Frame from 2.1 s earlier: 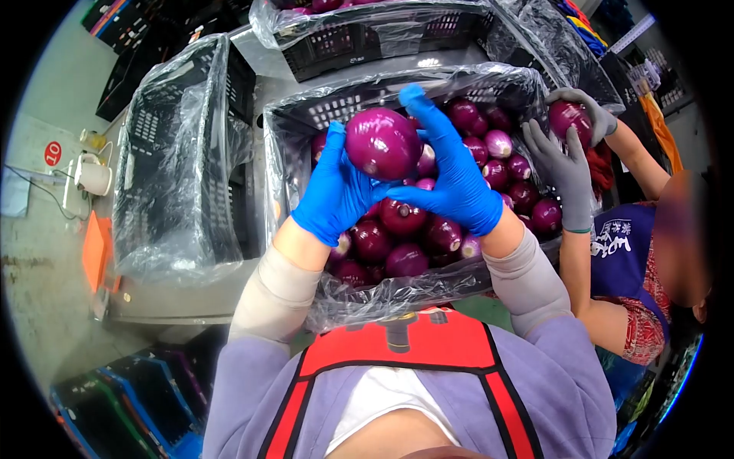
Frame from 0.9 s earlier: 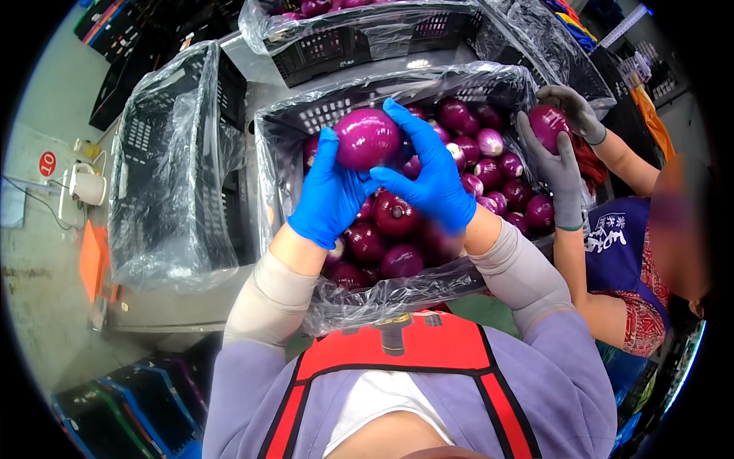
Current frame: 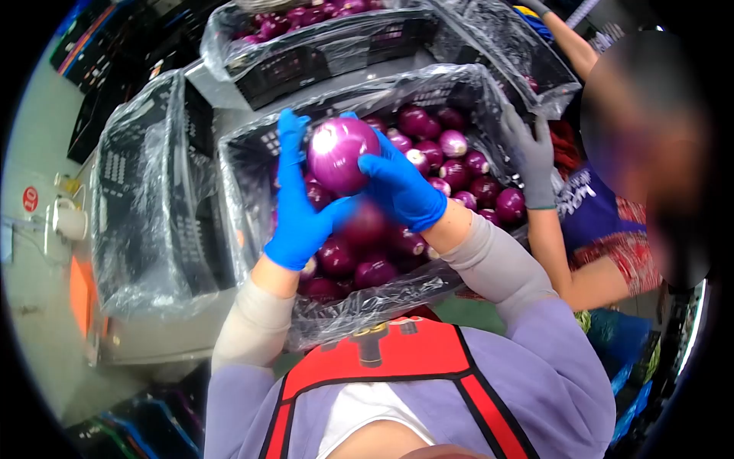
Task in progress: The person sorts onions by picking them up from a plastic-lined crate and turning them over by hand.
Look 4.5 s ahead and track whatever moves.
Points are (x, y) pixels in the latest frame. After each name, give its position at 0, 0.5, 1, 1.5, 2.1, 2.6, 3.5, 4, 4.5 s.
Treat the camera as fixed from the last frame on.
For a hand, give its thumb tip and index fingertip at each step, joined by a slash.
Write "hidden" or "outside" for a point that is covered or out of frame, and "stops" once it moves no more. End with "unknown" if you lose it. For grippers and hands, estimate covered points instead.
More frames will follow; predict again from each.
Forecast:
purple peeled onion: (343, 155) (520, 45) (526, 72) (525, 79) hidden hidden hidden hidden hidden
dark red peeled onion: hidden (367, 175) (367, 175) (367, 175) (367, 175) (367, 175) (367, 175) (315, 194) (320, 188)
left hand: (360, 199)/(292, 119) (351, 180)/(298, 119) (349, 176)/(298, 126) (356, 183)/(314, 137) (407, 267)/(421, 214) (383, 234)/(380, 176) (324, 199)/(307, 173) (312, 218)/(316, 171) (322, 211)/(321, 166)
right hand: (360, 160)/(342, 121) (523, 41)/(524, 35) (517, 77)/(520, 73) (506, 80)/(508, 76) (668, 168)/(659, 154) (605, 209)/(604, 185) (431, 32)/(432, 44) (410, 152)/(385, 138) (645, 251)/(655, 229)

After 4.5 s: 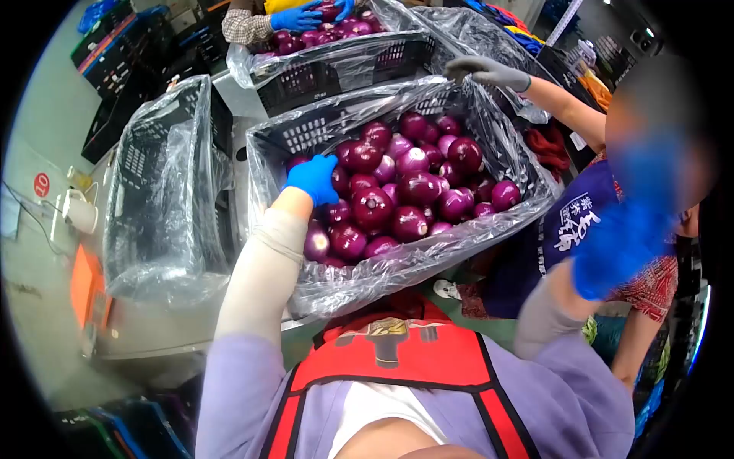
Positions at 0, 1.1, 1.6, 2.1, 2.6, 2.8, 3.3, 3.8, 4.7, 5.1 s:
dark red peeled onion: (333, 179) (402, 115) (373, 112) (376, 120) (376, 119) (376, 122) (373, 116) (387, 141) (383, 119) (379, 117)
left hand: (333, 199)/(334, 161) (405, 142)/(391, 86) (381, 133)/(364, 92) (383, 141)/(367, 98) (387, 143)/(367, 96) (385, 144)/(366, 101) (376, 133)/(365, 98) (388, 147)/(384, 125) (386, 145)/(361, 90) (386, 148)/(367, 90)
right hand: (614, 178)/(615, 152) (438, 141)/(445, 102) (393, 95)/(383, 87) (391, 119)/(387, 99) (388, 117)/(388, 100) (390, 110)/(380, 100) (406, 105)/(392, 95) (395, 122)/(390, 115) (406, 103)/(385, 109) (423, 94)/(387, 96)

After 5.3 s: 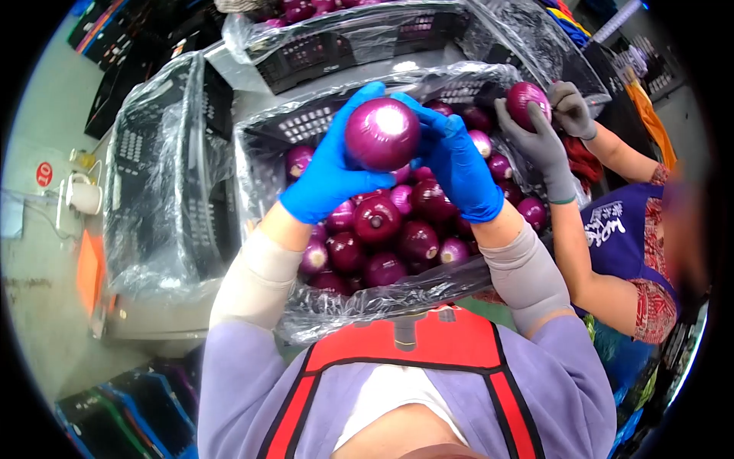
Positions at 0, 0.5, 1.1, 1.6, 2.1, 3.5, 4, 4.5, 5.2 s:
dark red peeled onion: (382, 134) (142, 160) hidden hidden hidden hidden hidden hidden hidden
large red peeled onion: (377, 219) (377, 219) (374, 223) (373, 175) (403, 130) (411, 130) (343, 98) (156, 204) hidden
left hand: (395, 180)/(378, 94) (152, 165)/(143, 161) (182, 230)/(178, 234) (151, 149)/(138, 128) (405, 177)/(358, 78) (421, 178)/(378, 84) (361, 127)/(319, 66) (165, 200)/(145, 196) (175, 215)/(174, 222)
right hand: (450, 114)/(404, 103) (379, 208)/(367, 172) (386, 242)/(351, 200) (377, 197)/(363, 141) (429, 135)/(397, 100) (450, 113)/(386, 113) (421, 116)/(379, 126) (421, 163)/(423, 130) (430, 219)/(414, 182)

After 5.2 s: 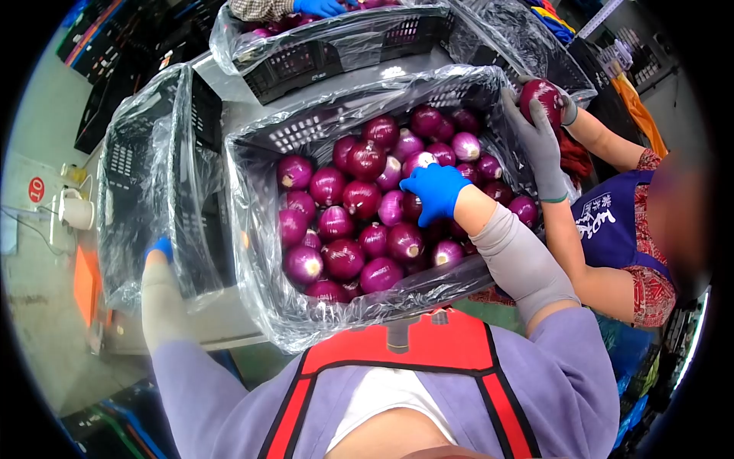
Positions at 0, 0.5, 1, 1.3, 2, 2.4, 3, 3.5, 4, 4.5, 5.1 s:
large dark purple onion: (421, 202) (412, 186) (394, 149) (391, 164) (372, 159) (383, 154) (394, 141) (395, 138) (394, 143) (385, 141) (454, 100)
left hand: (168, 229)/(167, 235) (207, 145)/(174, 93) (404, 197)/(357, 102) (403, 211)/(371, 112) (331, 126)/(389, 145) (342, 127)/(402, 155) (342, 127)/(405, 169) (342, 130)/(402, 171) (347, 129)/(394, 157) (371, 151)/(370, 123) (376, 186)/(374, 155)
right hand: (423, 222)/(405, 187) (420, 205)/(404, 170) (415, 168)/(399, 112) (416, 189)/(397, 116) (409, 191)/(398, 109) (395, 197)/(385, 112) (405, 177)/(397, 99) (407, 175)/(398, 99) (403, 185)/(402, 99) (385, 184)/(396, 107) (491, 90)/(439, 83)

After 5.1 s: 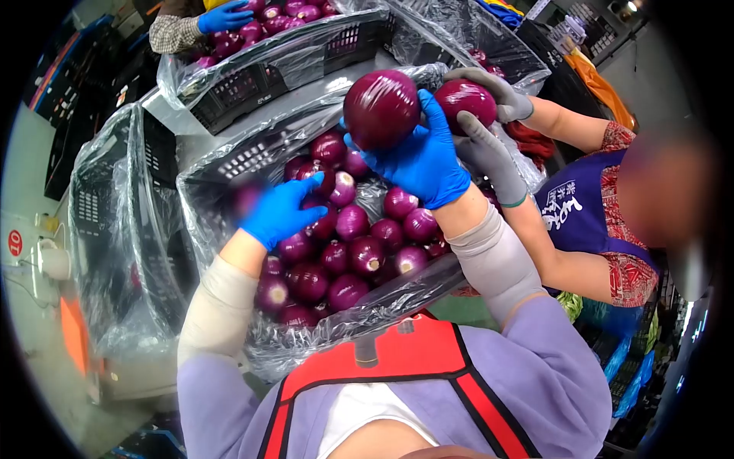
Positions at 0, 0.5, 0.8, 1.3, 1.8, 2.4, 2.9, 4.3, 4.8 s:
large dark purple onion: (382, 110) (533, 5) (500, 51) (470, 57) hidden hidden hidden hidden hidden
glossy red peeled onion: (315, 178) (315, 178) (315, 178) (315, 178) (315, 178) (326, 179) (329, 168) (324, 165) (323, 165)
left hand: (324, 207)/(320, 174) (310, 188)/(307, 162) (299, 185)/(293, 161) (310, 195)/(289, 151) (332, 199)/(302, 145) (342, 203)/(325, 150) (357, 207)/(314, 128) (341, 201)/(299, 133) (340, 191)/(301, 132)
right hand: (426, 91)/(372, 93) outside (487, 45)/(492, 38) (453, 122)/(427, 117) (460, 105)/(427, 109) (440, 129)/(412, 124) (444, 59)/(422, 27) (354, 135)/(309, 160) (350, 143)/(319, 151)

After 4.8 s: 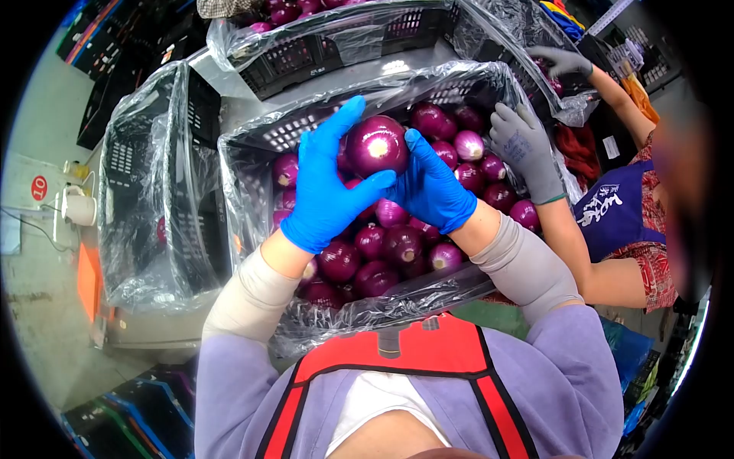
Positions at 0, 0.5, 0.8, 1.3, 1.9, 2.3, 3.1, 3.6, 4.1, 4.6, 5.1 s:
glossy red peeled onion: (377, 147) (383, 144) (383, 146) (384, 148) (366, 141) (362, 137) (359, 132) (339, 121) (361, 135) (379, 151) (375, 149)
left hand: (393, 177)/(360, 110) (374, 160)/(375, 137) (369, 153)/(374, 141) (384, 180)/(354, 103) (389, 184)/(351, 95) (384, 177)/(345, 95) (378, 160)/(352, 103) (306, 114)/(359, 117) (373, 166)/(352, 107) unknown
right hand: (409, 129)/(374, 132) (406, 136)/(386, 131) (402, 138)/(387, 133) (418, 127)/(379, 129) (411, 164)/(400, 127) (413, 159)/(412, 153) (457, 113)/(457, 100) (385, 172)/(374, 163) (419, 158)/(415, 142) (423, 168)/(409, 155) (409, 155)/(406, 117)

